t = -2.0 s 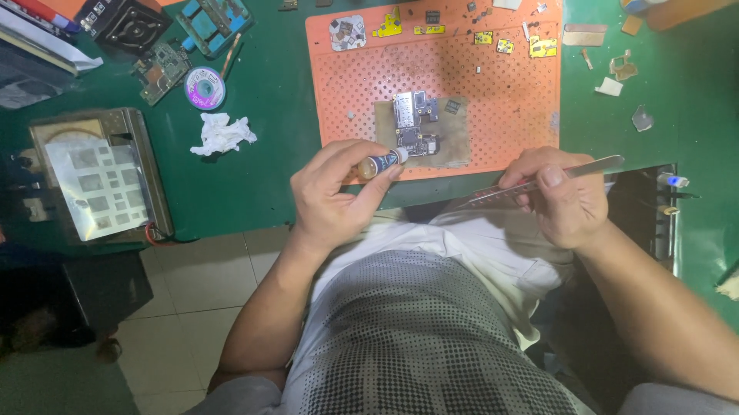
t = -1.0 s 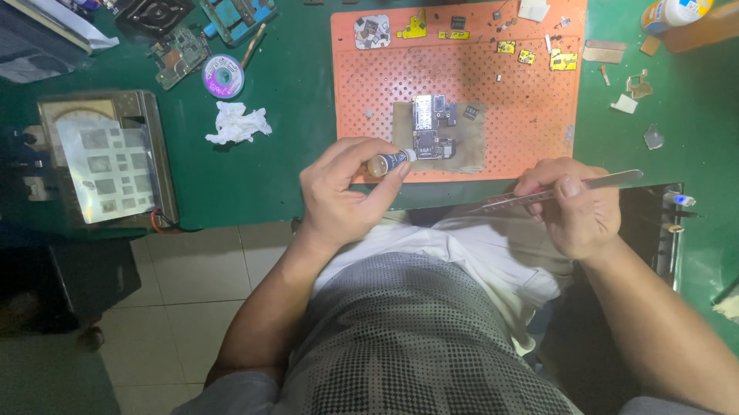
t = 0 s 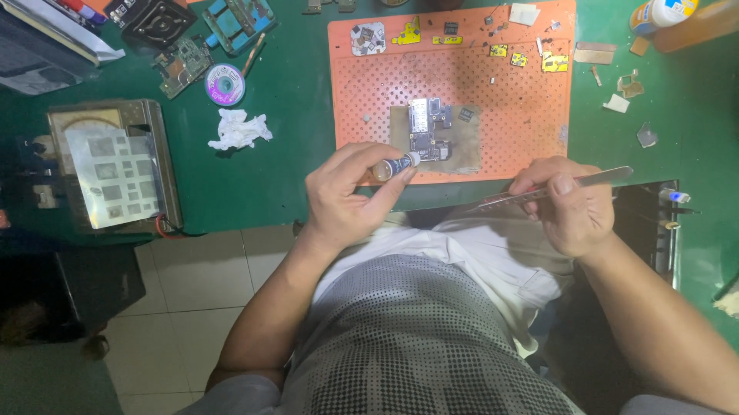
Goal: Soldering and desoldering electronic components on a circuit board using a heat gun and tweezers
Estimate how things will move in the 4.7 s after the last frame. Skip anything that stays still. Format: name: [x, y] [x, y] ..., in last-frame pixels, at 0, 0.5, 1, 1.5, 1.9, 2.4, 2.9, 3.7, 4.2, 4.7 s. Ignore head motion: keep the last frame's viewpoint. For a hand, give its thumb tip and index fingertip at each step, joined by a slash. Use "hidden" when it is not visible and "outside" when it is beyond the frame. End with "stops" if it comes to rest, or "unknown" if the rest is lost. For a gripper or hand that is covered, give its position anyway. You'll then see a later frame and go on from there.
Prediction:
small flux bottle with dark blue label: [396, 166] [293, 162] [239, 103] [246, 92] stops
metal tweezers: [551, 189] [548, 189] [541, 188] [526, 184] [416, 197] [392, 185] [432, 212] [467, 233] [385, 249] [475, 220]
crumpled white tissue: [239, 130] [239, 130] [239, 130] [239, 130] [239, 130] [239, 130] [239, 130] [254, 147] [324, 191] [245, 149]
left hand: [411, 170]/[399, 157] [311, 163]/[276, 163] [254, 108]/[199, 62] [243, 153]/[231, 131] [316, 151]/[309, 143] [330, 150]/[325, 142] [356, 169]/[351, 160] [240, 170]/[239, 154] [311, 223]/[306, 185] [253, 164]/[242, 159]
right hand: [557, 174]/[517, 189] [557, 175]/[516, 189] [556, 175]/[519, 186] [531, 183]/[503, 168] [403, 193]/[397, 170] [387, 187]/[380, 166] [434, 211]/[417, 195] [469, 235]/[465, 210] [380, 253]/[365, 233] [457, 234]/[451, 203]

